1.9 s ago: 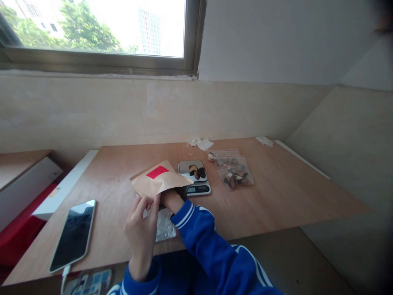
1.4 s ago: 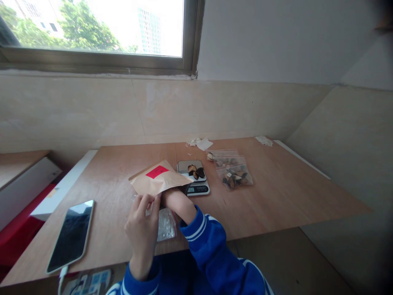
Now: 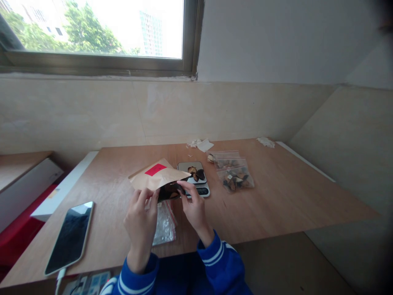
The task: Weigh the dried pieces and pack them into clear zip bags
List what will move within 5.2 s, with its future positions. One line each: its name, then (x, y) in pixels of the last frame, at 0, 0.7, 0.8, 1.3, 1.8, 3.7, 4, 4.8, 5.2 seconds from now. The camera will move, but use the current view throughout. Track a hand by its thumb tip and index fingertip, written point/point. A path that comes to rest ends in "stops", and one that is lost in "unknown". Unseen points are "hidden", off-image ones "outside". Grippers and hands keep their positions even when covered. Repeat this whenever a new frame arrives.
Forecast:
brown paper pouch with red label: (158, 178) (154, 173) (154, 172) (153, 169) (154, 170) stops
handful of dark dried pieces: (181, 189) (182, 181) (183, 181) (186, 177) (187, 177) (185, 170) stops
left hand: (155, 191)/(154, 199) (148, 182)/(145, 191) (149, 181)/(146, 189) (148, 178)/(145, 185) (150, 180)/(147, 186) (145, 185)/(144, 190) (146, 188)/(144, 196) (142, 184)/(140, 190) (144, 184)/(140, 190)
right hand: (182, 191)/(176, 183) (181, 183)/(181, 181) (182, 184)/(180, 181) (191, 179)/(185, 175) (185, 178)/(185, 173) (153, 183)/(147, 183) (128, 180)/(129, 173) (195, 177)/(193, 174) (199, 162)/(196, 165)

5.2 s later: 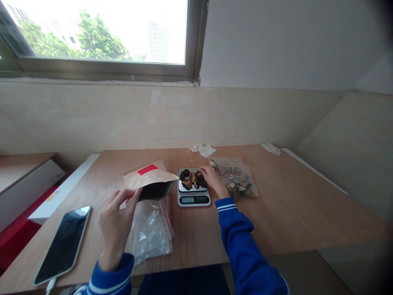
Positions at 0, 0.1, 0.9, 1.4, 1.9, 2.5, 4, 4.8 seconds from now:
right hand: (200, 169)/(197, 171) (204, 168)/(200, 169) (217, 177)/(216, 174) (207, 172)/(209, 167) (193, 172)/(195, 169) (192, 170)/(193, 166) unknown

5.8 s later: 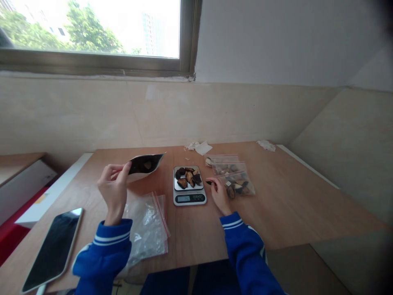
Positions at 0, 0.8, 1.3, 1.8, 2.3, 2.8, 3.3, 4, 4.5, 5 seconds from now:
brown paper pouch with red label: (142, 167) (135, 168) (129, 163) stops
clear zip bag with red seal: hidden hidden hidden (150, 216) (158, 188) (164, 185) (168, 187) (166, 184) stops
small dark dried piece: (209, 182) (213, 187) (213, 187) (215, 188) stops
dark dried piece: (197, 179) (197, 179) (197, 179) (197, 179) (197, 179) (197, 178) (199, 182) (166, 188) (165, 190) (165, 190)
left hand: (129, 164)/(125, 170) (108, 151)/(112, 158) (121, 173)/(106, 173) (160, 213)/(156, 218) (166, 197)/(164, 208) (156, 181)/(154, 194) (160, 185)/(159, 198) (158, 186)/(159, 198) stops
right hand: (213, 182)/(207, 180) (216, 186)/(210, 187) (216, 185)/(211, 185) (218, 187)/(211, 183) (168, 200)/(168, 208) (193, 179)/(193, 175) (197, 182)/(194, 177) (169, 177)/(170, 174) (179, 182)/(179, 177) (182, 173)/(181, 172)

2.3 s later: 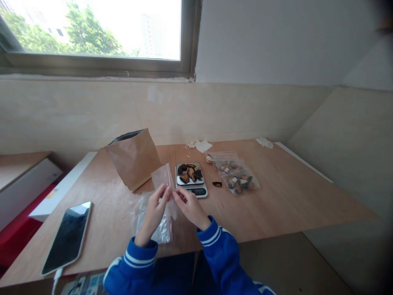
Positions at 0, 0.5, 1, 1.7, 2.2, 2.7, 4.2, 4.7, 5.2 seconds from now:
clear zip bag with red seal: (163, 181) (168, 180) (172, 182) (170, 179) (168, 180) (168, 180) (164, 181) stops
large dark curled dried piece: hidden hidden hidden hidden hidden hidden (179, 212) (187, 214) (188, 213)
bunch of tan and brown dried pieces: (189, 175) (189, 175) (189, 175) (188, 174) (188, 174) (190, 170) (164, 183) stops
dark dried piece: (199, 175) (198, 174) (200, 178) (170, 183) (168, 185) (169, 185) hidden hidden hidden
left hand: (171, 189)/(169, 199) (161, 176)/(159, 187) (164, 180)/(163, 192) (162, 181)/(163, 192) (159, 182)/(160, 193) (160, 181)/(161, 194) stops
right hand: (173, 192)/(173, 200) (195, 174)/(195, 170) (198, 177)/(196, 173) (173, 172)/(173, 169) (181, 177)/(182, 174) (185, 168)/(183, 168) (178, 215)/(178, 207) (185, 215)/(184, 206) (186, 213)/(184, 205)

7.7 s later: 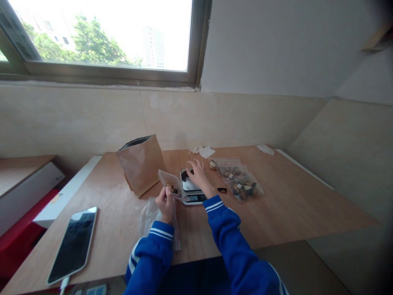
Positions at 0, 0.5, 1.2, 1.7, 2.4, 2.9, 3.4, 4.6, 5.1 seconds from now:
clear zip bag with red seal: (172, 185) (171, 185) (169, 184) (166, 184) (162, 186) (163, 184) stops
handful of dark dried pieces: (185, 175) (184, 173) (174, 164) (163, 177) hidden hidden hidden hidden hidden
thin brown dried sliver: hidden hidden (198, 176) (198, 176) (198, 176) (198, 176) (194, 169) hidden hidden
left hand: (168, 188)/(169, 200) (167, 188)/(168, 200) (166, 187)/(169, 197) (164, 186)/(168, 195) (153, 193)/(158, 202) (154, 192)/(161, 200) (157, 189)/(163, 198) (162, 188)/(166, 198) (163, 190)/(168, 200)
right hand: (187, 169)/(186, 163) (181, 176)/(183, 169) (175, 167)/(172, 162) (165, 174)/(161, 167) (165, 184)/(159, 182) (169, 173)/(167, 172) (188, 169)/(185, 167) (186, 169)/(181, 168) (176, 190)/(174, 183)

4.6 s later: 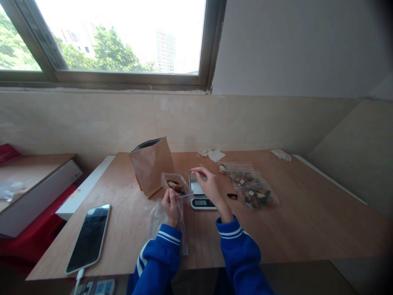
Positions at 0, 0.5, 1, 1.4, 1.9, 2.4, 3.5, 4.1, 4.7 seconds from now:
clear zip bag with red seal: (176, 185) (175, 187) (197, 194) (198, 197) (204, 202) (204, 205) (200, 208) stops
left hand: (171, 190)/(175, 200) (172, 192)/(177, 203) (179, 186)/(183, 186) (181, 187)/(185, 191) (188, 189)/(189, 192) (186, 193)/(187, 195) (188, 197)/(191, 197) (187, 198)/(190, 203) (189, 198)/(190, 199)
right hand: (195, 172)/(191, 171) (185, 193)/(182, 186) (213, 183)/(204, 184) (217, 185)/(208, 190) (221, 192)/(220, 195) (225, 195)/(219, 195) (190, 194)/(193, 196) (193, 194)/(192, 198) (197, 196)/(196, 201)

